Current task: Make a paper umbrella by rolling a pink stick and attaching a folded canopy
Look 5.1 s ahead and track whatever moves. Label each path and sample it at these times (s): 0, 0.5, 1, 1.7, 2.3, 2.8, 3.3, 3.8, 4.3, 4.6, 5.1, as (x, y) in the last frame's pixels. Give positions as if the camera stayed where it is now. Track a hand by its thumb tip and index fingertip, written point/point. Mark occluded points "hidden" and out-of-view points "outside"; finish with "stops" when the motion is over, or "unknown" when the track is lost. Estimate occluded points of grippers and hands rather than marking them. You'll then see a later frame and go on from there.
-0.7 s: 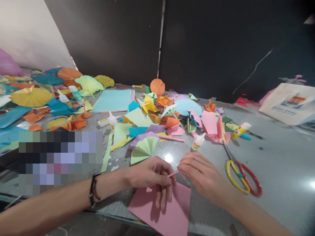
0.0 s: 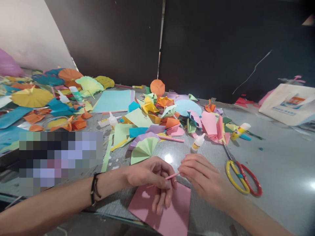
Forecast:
left hand: (175, 187)/(177, 190) (174, 189)/(177, 191) (173, 187)/(176, 191) (174, 186)/(181, 191) (175, 185)/(179, 190) (175, 183)/(178, 187) (174, 184)/(178, 187) (175, 185)/(178, 189) (176, 185)/(178, 189) (177, 177)/(177, 190) (179, 176)/(176, 191)
right hand: (183, 174)/(178, 174) (184, 175)/(179, 174) (188, 174)/(180, 174) (189, 175)/(181, 174) (183, 175)/(178, 165) (184, 173)/(179, 171) (187, 173)/(178, 172) (188, 173)/(179, 173) (183, 173)/(178, 171) (183, 173)/(178, 171) (182, 176)/(176, 175)

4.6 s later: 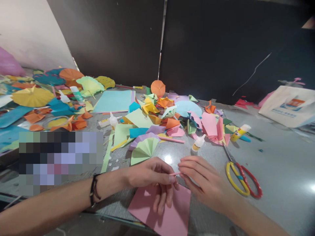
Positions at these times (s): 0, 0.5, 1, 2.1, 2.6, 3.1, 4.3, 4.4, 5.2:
thin rolled pink paper stick: (175, 174) (176, 176) (176, 179) (177, 181) (180, 164) (180, 170) (178, 171) (179, 172) (198, 179)
left hand: (177, 179)/(177, 192) (179, 177)/(176, 192) (181, 179)/(174, 193) (184, 186)/(173, 195) (179, 169)/(177, 178) (181, 176)/(177, 186) (181, 176)/(178, 190) (182, 178)/(179, 192) (182, 180)/(176, 183)
right hand: (183, 174)/(178, 172) (182, 178)/(176, 176) (183, 179)/(178, 181) (186, 182)/(180, 183) (187, 169)/(184, 174) (179, 170)/(177, 173) (182, 168)/(179, 177) (180, 170)/(179, 177) (191, 155)/(195, 173)

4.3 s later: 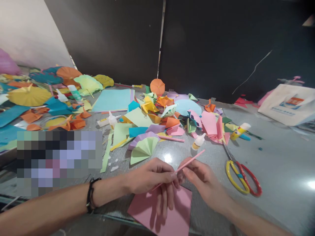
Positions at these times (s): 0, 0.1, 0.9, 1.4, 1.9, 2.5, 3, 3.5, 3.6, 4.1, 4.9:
thin rolled pink paper stick: (178, 170) (179, 171) (198, 178) (193, 178) (188, 177) (184, 168) (183, 164) (182, 171) (182, 176) (180, 163) (178, 158)
left hand: (181, 176)/(178, 189) (182, 177)/(179, 191) (182, 179)/(176, 182) (179, 170)/(176, 178) (181, 174)/(177, 184) (176, 162)/(172, 170) (175, 156)/(171, 167) (181, 186)/(177, 195) (182, 192)/(177, 202) (179, 178)/(173, 187) (176, 166)/(171, 180)
right hand: (182, 167)/(179, 176) (180, 169)/(179, 176) (191, 154)/(195, 172) (187, 156)/(191, 172) (184, 159)/(187, 173) (182, 157)/(182, 167) (185, 155)/(181, 165) (188, 161)/(182, 171) (192, 155)/(184, 169) (240, 135)/(224, 139) (207, 139)/(209, 131)

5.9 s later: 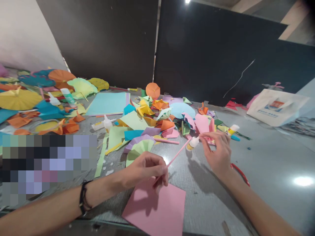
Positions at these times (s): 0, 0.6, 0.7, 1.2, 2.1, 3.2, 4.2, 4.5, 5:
small white glue bottle with yellow label: (192, 144) (190, 143) (190, 143) (189, 147) (159, 180) (157, 185) (158, 181) (158, 181) (156, 179)
left hand: (170, 168)/(165, 182) (170, 168)/(165, 183) (170, 169)/(165, 183) (171, 169)/(166, 183) (170, 173)/(167, 189) (167, 181)/(158, 197) (171, 174)/(167, 189) (172, 175)/(168, 189) (170, 172)/(165, 186)
right hand: (202, 136)/(202, 136) (203, 138)/(202, 136) (203, 139)/(200, 134) (194, 140)/(193, 140) (181, 168)/(177, 170) (190, 179)/(187, 182) (181, 171)/(179, 175) (183, 171)/(182, 178) (184, 167)/(181, 166)

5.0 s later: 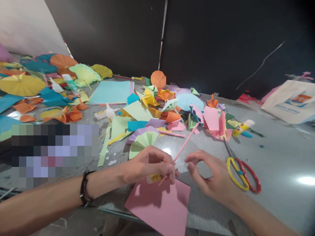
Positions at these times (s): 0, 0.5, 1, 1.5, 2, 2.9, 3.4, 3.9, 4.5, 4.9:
thin rolled pink paper stick: (180, 152) (179, 153) (179, 157) (179, 157) (178, 157) (181, 164) (179, 160) (179, 159) (175, 153) (161, 148)
small white glue bottle with yellow label: (161, 176) (161, 176) (161, 178) (161, 178) (161, 178) (158, 185) (159, 182) (160, 181) (158, 176) (154, 178)
left hand: (177, 168)/(170, 182) (176, 168)/(168, 182) (174, 167)/(165, 181) (173, 169)/(165, 183) (172, 169)/(165, 182) (174, 178)/(160, 193) (173, 175)/(162, 188) (173, 173)/(162, 186) (170, 165)/(162, 179) (150, 160)/(135, 179)
right hand: (191, 163)/(188, 161) (189, 166)/(184, 169) (191, 171)/(188, 176) (193, 171)/(191, 175) (193, 176)/(186, 171) (190, 181)/(191, 186) (191, 179)/(192, 184) (188, 178)/(186, 175) (195, 167)/(190, 169) (189, 171)/(188, 171)

